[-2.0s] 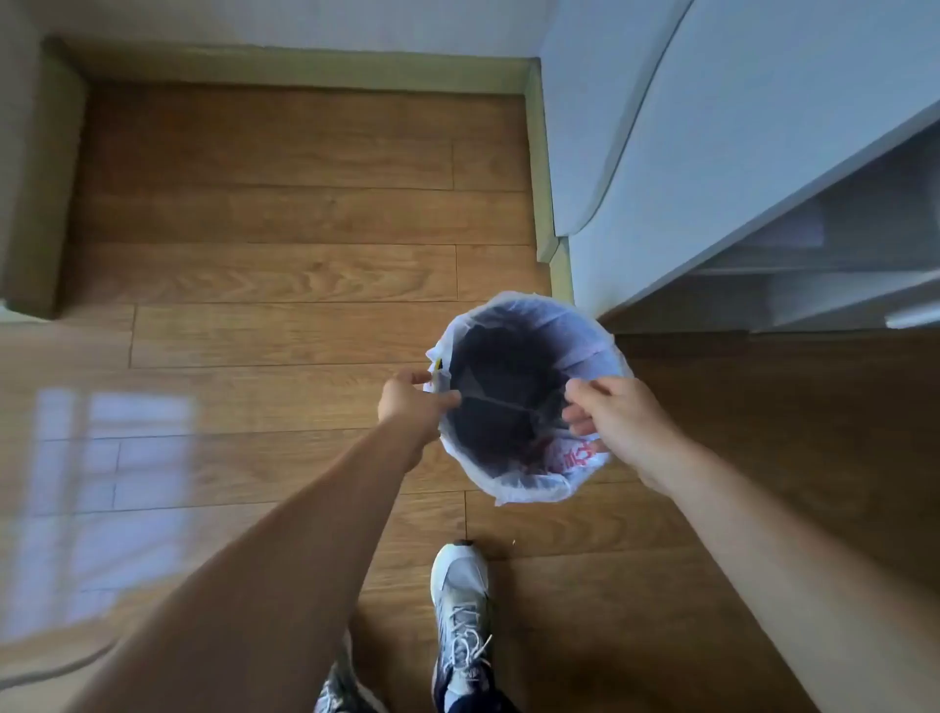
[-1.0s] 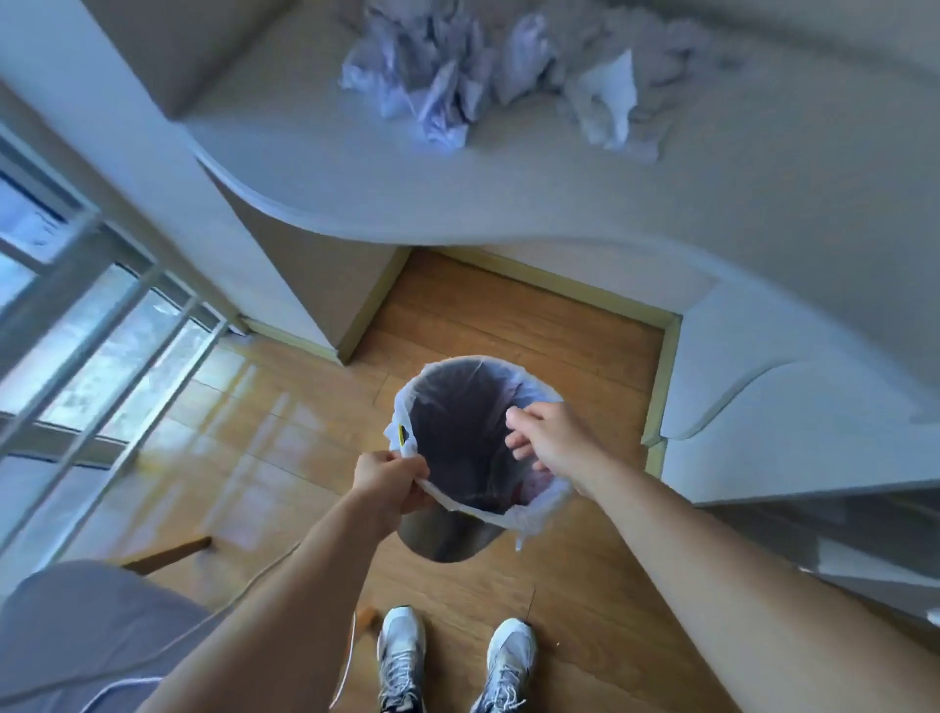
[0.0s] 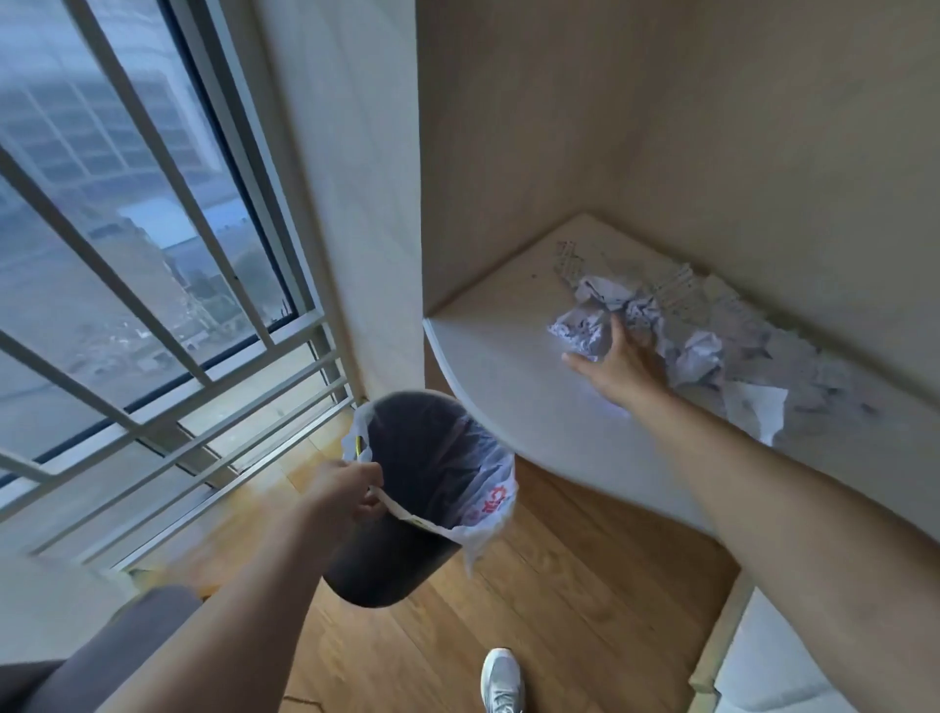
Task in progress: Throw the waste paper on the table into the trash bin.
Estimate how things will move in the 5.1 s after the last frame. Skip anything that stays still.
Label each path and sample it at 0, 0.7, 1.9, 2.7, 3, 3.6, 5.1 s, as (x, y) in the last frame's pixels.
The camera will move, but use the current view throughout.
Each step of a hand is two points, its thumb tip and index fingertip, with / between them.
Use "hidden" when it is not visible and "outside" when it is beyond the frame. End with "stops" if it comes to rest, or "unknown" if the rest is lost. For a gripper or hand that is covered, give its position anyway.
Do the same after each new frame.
black trash bin with white liner: (421, 492) (416, 468) (410, 456) (426, 476) (446, 493) (434, 499) (388, 489)
bunch of crumpled white paper: (587, 335) (533, 352) (433, 442) (445, 473) (461, 489) hidden hidden
crumpled printed paper: (620, 298) (620, 298) (533, 299) hidden hidden hidden hidden
crumpled white paper ball: (696, 357) (696, 357) hidden (671, 359) (628, 369) (470, 465) hidden
large white paper piece: (755, 409) (755, 409) (755, 409) (755, 409) (755, 409) (755, 409) (394, 488)
left hand: (379, 487)/(373, 481) (408, 445)/(400, 446) (402, 425)/(398, 425) (413, 453)/(407, 454) (425, 467)/(422, 467) (420, 474)/(417, 473) (329, 488)/(327, 482)
right hand: (564, 355)/(617, 314) (533, 352)/(535, 344) (528, 317)/(521, 293) (633, 358)/(661, 322) (590, 407)/(595, 371) (501, 447)/(475, 431) (421, 478)/(410, 472)

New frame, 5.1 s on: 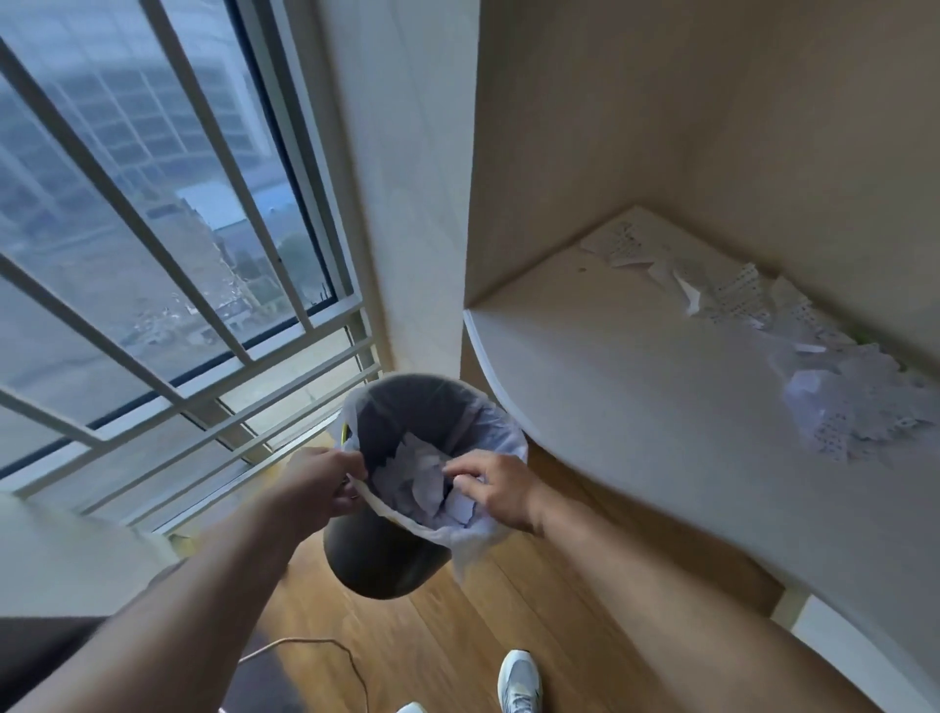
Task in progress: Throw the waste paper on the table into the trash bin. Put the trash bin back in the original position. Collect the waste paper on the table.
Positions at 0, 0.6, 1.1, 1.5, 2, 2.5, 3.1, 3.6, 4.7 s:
black trash bin with white liner: (419, 482) (354, 401) (538, 279) (562, 274) (568, 274) (586, 269) stops
pile of torn paper scraps: (822, 368) (822, 368) (822, 368) (822, 368) (822, 368) (822, 368) (828, 363) (777, 377) (718, 375)
left hand: (363, 479)/(361, 473) (213, 405)/(165, 381) (474, 259)/(463, 262) (537, 248)/(524, 251) (562, 234)/(538, 259) (880, 123)/(842, 107) (827, 286)/(799, 264) (700, 256)/(672, 232) (628, 262)/(586, 256)
right hand: (457, 476)/(444, 469) (461, 355)/(460, 350) (710, 229)/(723, 214) (713, 210)/(709, 204) (730, 184)/(725, 188) (894, 282)/(904, 285) (930, 388)/outside (822, 355)/(834, 333) (678, 290)/(666, 266)

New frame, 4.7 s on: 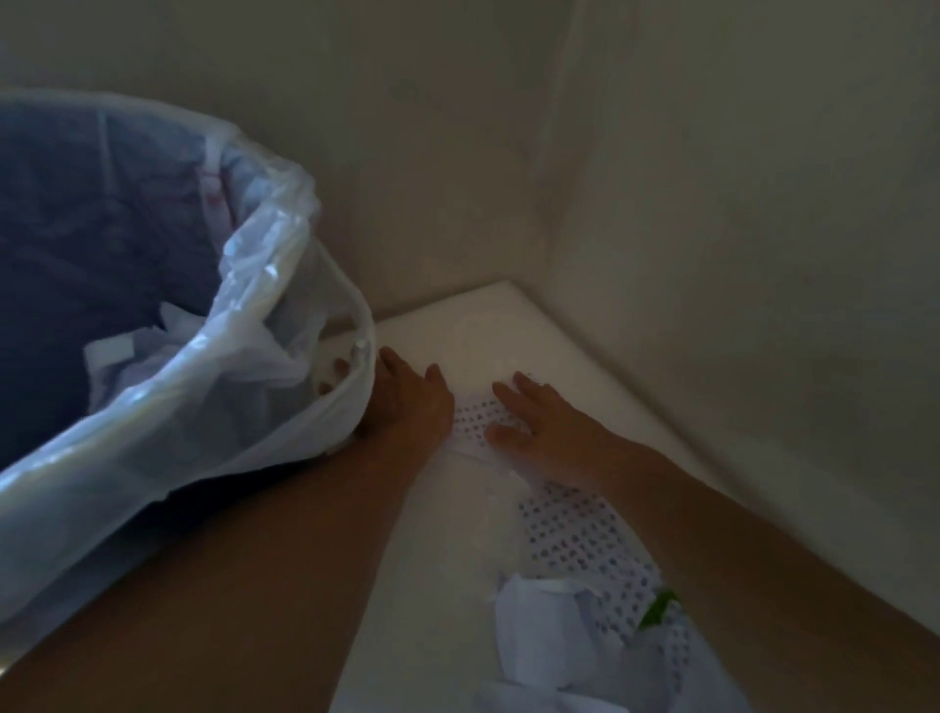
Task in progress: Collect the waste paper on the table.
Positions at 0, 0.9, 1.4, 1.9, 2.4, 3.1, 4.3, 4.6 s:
pile of torn paper scraps: (573, 566) outside outside outside outside outside outside outside
left hand: (430, 366)/(377, 346) (636, 675)/(599, 518) outside/(509, 608) outside outside (550, 534)/(523, 477) outside/(508, 710) outside/(538, 640)
right hand: (485, 429)/(492, 380) outside/(825, 683) (587, 644)/(606, 573) outside outside (610, 608)/(641, 559) outside outside

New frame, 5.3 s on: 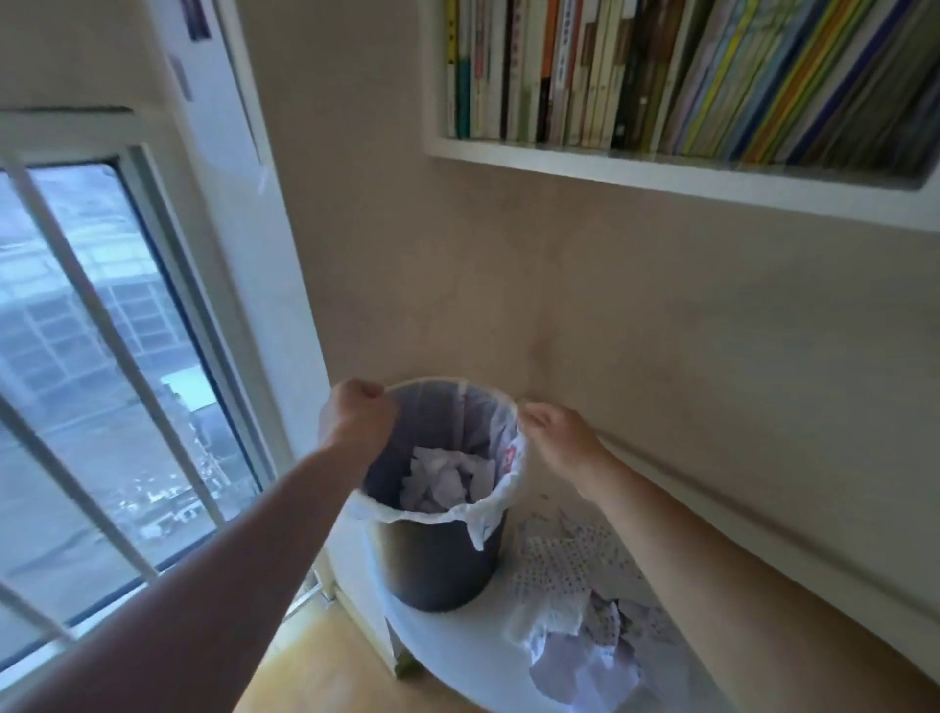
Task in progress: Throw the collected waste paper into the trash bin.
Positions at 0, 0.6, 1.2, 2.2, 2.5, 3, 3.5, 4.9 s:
black trash bin with white liner: (436, 488) (428, 495) (261, 665) outside outside outside outside outside
pile of torn paper scraps: (587, 617) (587, 617) (587, 617) (567, 621) (552, 608) (461, 641) (431, 658) outside
left hand: (395, 408)/(397, 402) (343, 497)/(336, 484) outside outside outside outside outside outside
right hand: (517, 410)/(518, 434) (504, 453)/(502, 447) (337, 647)/(329, 642) (518, 575)/(530, 521) (486, 590)/(481, 552) outside/(377, 691) (462, 650)/(455, 598) (526, 612)/(542, 560)

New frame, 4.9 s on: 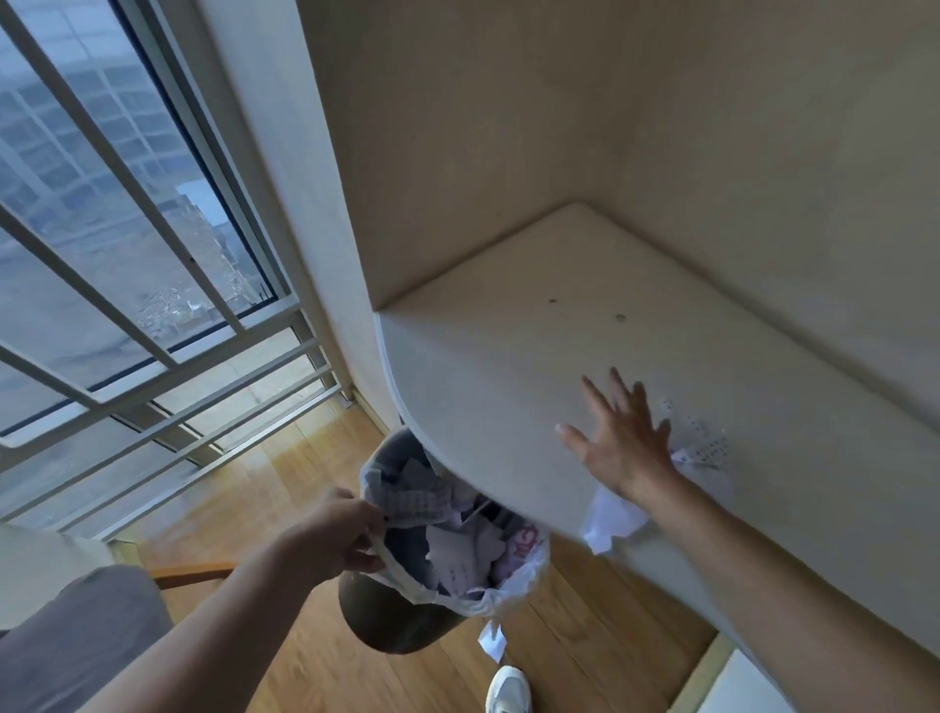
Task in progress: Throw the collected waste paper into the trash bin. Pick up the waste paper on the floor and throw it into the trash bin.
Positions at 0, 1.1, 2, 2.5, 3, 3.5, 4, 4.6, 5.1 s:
black trash bin with white liner: (436, 547) (445, 559) (402, 502) (361, 524) (376, 632) outside outside stops
pile of torn paper scraps: (463, 537) (462, 538) (417, 486) (364, 518) (378, 640) outside outside outside outside
left hand: (381, 536)/(386, 525) (380, 543)/(384, 532) (351, 512)/(351, 503) (302, 540)/(302, 530) (291, 643)/(300, 629) outside (582, 691)/(585, 687) (572, 669)/(561, 649) (460, 650)/(460, 650)
right hand: (560, 424)/(584, 375) (581, 382)/(605, 351) (464, 354)/(467, 320) (372, 484)/(361, 455) (478, 634)/(480, 626) outside outside outside (499, 669)/(509, 654)

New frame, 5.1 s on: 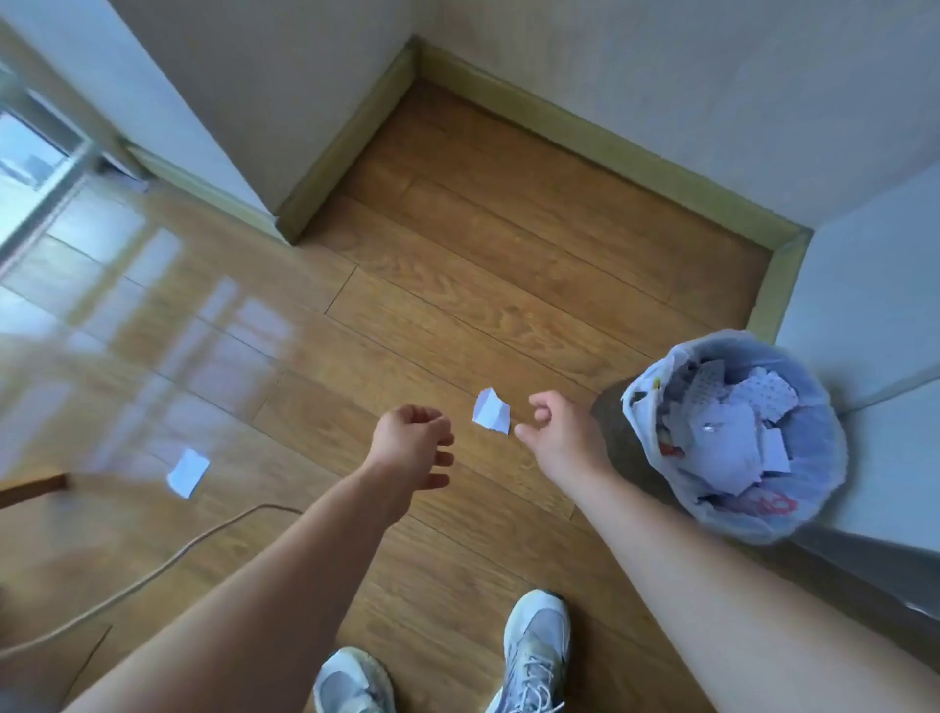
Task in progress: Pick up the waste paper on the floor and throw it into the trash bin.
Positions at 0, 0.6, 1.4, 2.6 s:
small folded white paper scrap: (491, 412) (482, 410) (296, 402) (614, 319)
small flat white paper scrap: (186, 472) (186, 472) (188, 464) (597, 342)
left hand: (448, 421)/(447, 421) (360, 376)/(361, 360) (178, 479)/(159, 471) (597, 310)/(609, 322)
right hand: (520, 424)/(528, 400) (485, 416)/(478, 400) (290, 401)/(281, 393) (604, 313)/(609, 316)

